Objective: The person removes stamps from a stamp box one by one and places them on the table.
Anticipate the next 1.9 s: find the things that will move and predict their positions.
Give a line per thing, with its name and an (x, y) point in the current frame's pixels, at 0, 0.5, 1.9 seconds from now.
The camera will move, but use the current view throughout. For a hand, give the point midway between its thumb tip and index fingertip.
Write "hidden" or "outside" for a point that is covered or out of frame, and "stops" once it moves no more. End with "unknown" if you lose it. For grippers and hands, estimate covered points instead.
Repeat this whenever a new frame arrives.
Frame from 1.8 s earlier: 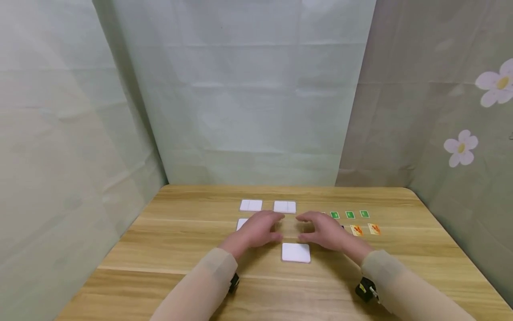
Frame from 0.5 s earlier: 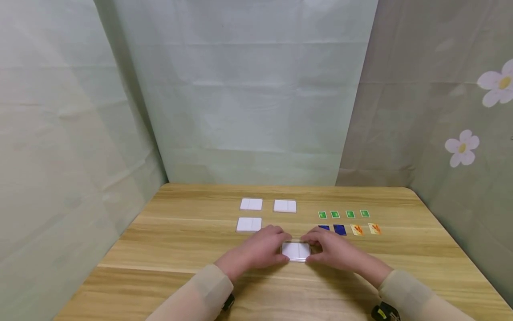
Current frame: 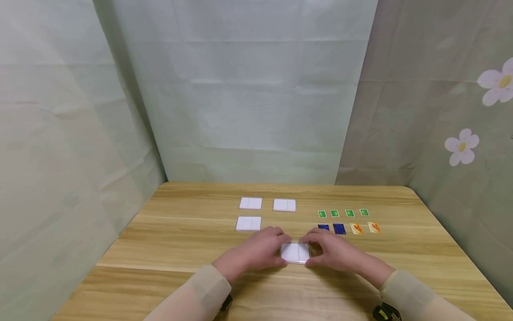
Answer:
clear plastic box lid: (295, 251) (295, 250) (285, 228)
white stamp box base: (295, 253) (295, 252) (285, 229)

